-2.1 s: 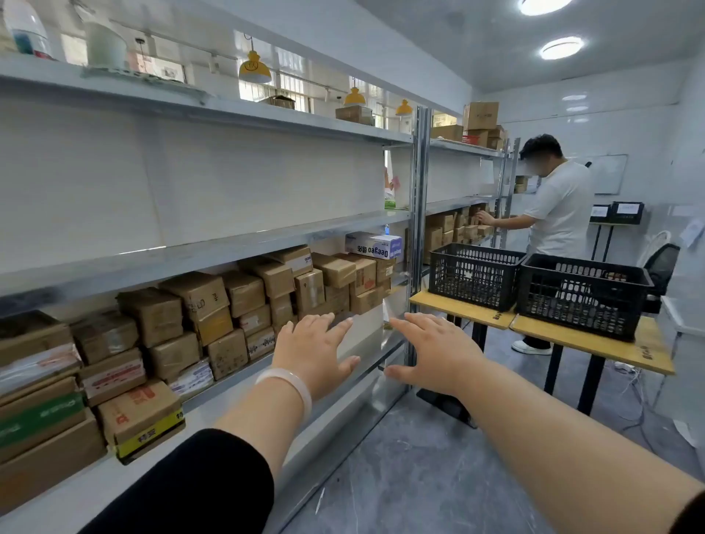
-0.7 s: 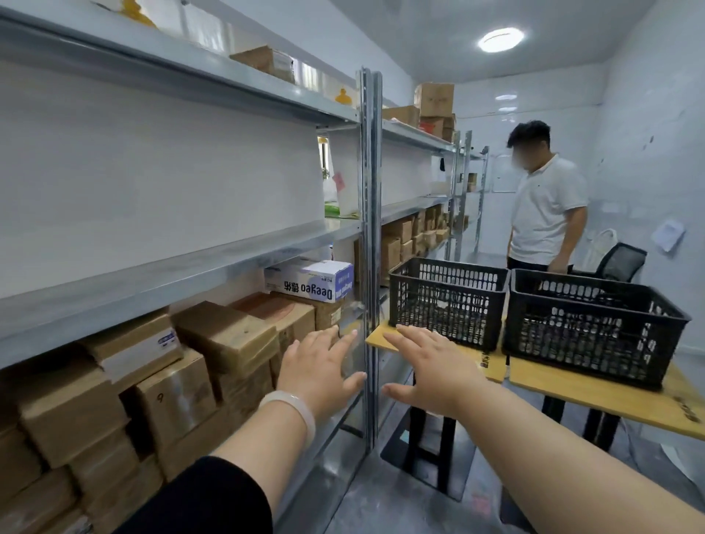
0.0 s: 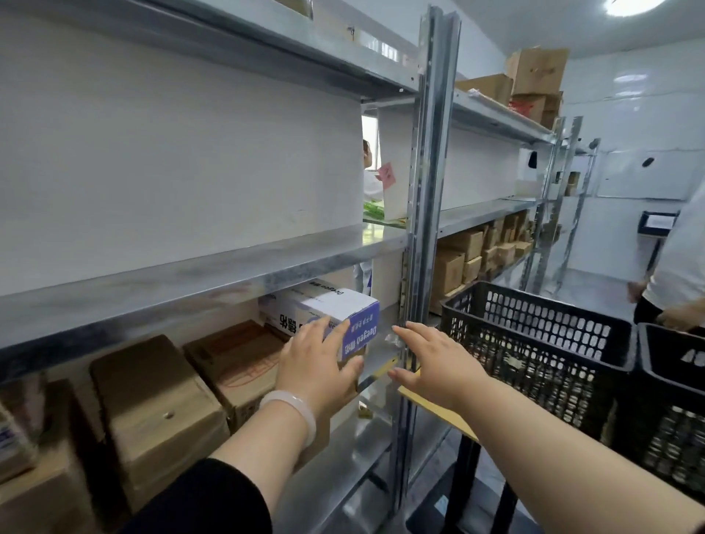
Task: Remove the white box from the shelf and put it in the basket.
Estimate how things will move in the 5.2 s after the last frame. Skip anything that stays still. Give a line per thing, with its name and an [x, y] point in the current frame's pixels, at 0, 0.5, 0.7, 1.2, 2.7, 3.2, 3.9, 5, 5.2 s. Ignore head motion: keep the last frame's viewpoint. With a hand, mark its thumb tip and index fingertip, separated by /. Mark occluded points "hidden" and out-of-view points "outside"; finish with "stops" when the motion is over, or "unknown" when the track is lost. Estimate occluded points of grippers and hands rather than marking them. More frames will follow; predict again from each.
white and blue Deeyeo box: [325, 314] [325, 314] [331, 315] [363, 321] hidden hidden hidden hidden hidden
left hand: [361, 351]/[344, 313] [338, 304]/[320, 293] [336, 300]/[311, 291] [371, 315]/[345, 300] unknown
right hand: [386, 366]/[393, 319] [357, 288]/[362, 279] [346, 294]/[348, 283] [390, 301]/[392, 301] unknown

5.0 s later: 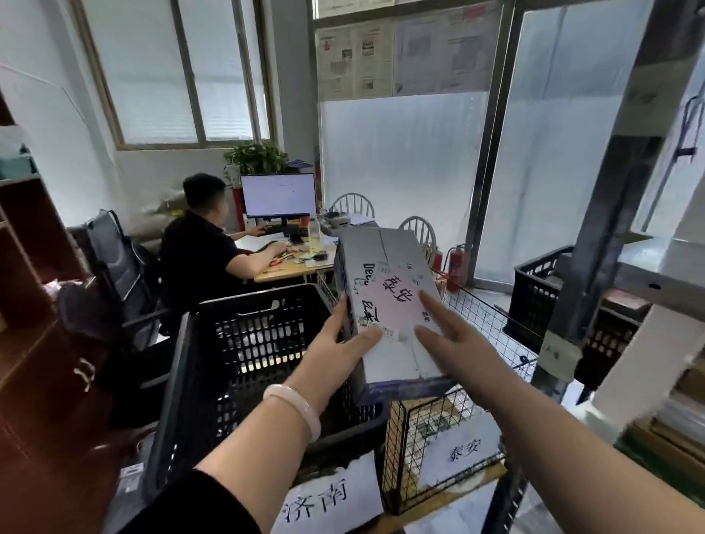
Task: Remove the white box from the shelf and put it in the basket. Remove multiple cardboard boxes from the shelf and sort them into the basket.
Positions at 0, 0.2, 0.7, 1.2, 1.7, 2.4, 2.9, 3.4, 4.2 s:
white and blue Deeyeo box: [391, 310] [402, 294] [391, 302] [363, 348] [362, 359] stops
left hand: [381, 326]/[351, 289] [396, 296]/[367, 271] [382, 287]/[364, 274] [356, 290]/[339, 277] [359, 300]/[343, 284] [404, 330]/[401, 290] outside unknown
right hand: [416, 328]/[420, 289] [421, 299]/[422, 273] [411, 294]/[405, 283] [374, 332]/[371, 323] [363, 357]/[366, 336] [412, 335]/[430, 296] outside unknown

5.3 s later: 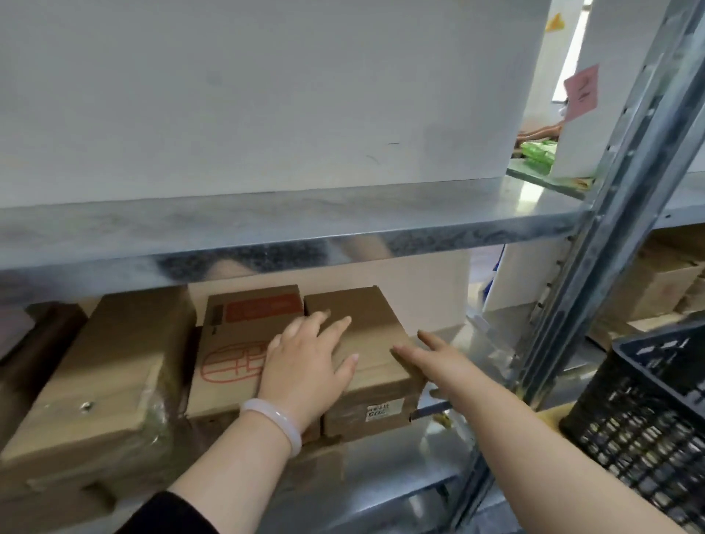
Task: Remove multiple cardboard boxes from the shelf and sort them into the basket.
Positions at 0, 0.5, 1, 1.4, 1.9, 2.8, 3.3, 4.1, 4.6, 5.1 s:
brown taped cardboard box with pink label: [369, 358] [389, 342] [382, 403] outside hidden hidden hidden hidden hidden hidden
left hand: [356, 348]/[348, 309] [383, 354]/[355, 314] [352, 472]/[316, 386] unknown
right hand: [393, 344]/[418, 331] [434, 345]/[428, 342] [469, 427]/[455, 405] unknown

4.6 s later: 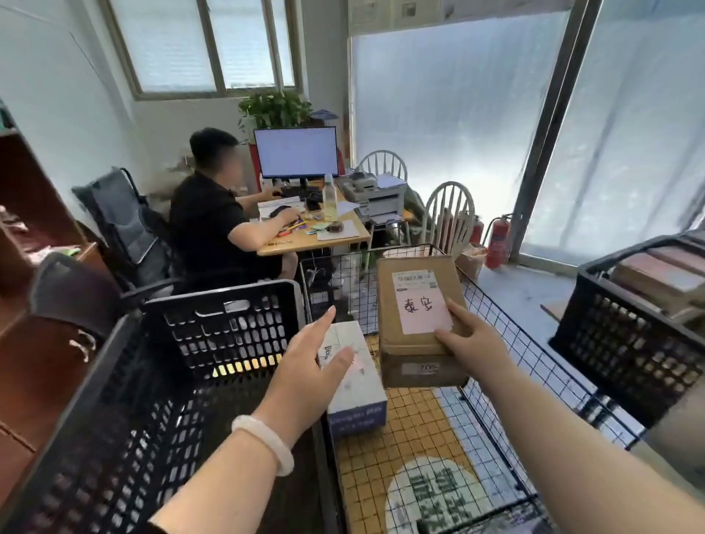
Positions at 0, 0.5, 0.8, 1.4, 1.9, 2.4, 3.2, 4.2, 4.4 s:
brown taped cardboard box with pink label: [421, 319] [402, 345] [397, 349] stops
left hand: [352, 341]/[335, 301] [354, 322]/[347, 286] [353, 317]/[347, 281] [370, 334]/[365, 293] [455, 508]/[472, 413] unknown
right hand: [436, 329]/[445, 297] [418, 345]/[415, 323] [411, 349]/[415, 331] [382, 349]/[396, 310] outside/[515, 462] unknown

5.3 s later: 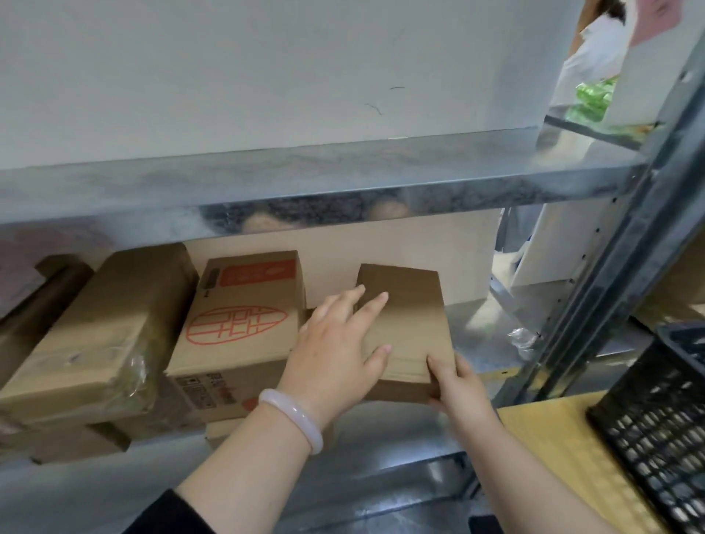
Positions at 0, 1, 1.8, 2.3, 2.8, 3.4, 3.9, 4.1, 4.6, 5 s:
plain brown cardboard box with pink note: [402, 330] outside hidden hidden hidden hidden outside outside outside outside

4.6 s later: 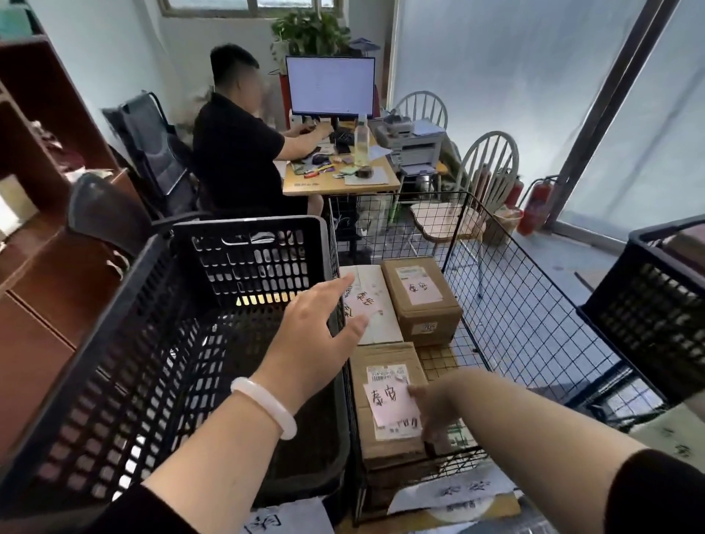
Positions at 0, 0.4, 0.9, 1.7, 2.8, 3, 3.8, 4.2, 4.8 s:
left hand: [366, 310]/[351, 267] [386, 333]/[380, 278] outside/[525, 447] unknown
right hand: [417, 431]/[409, 381] [387, 375]/[396, 326] outside unknown

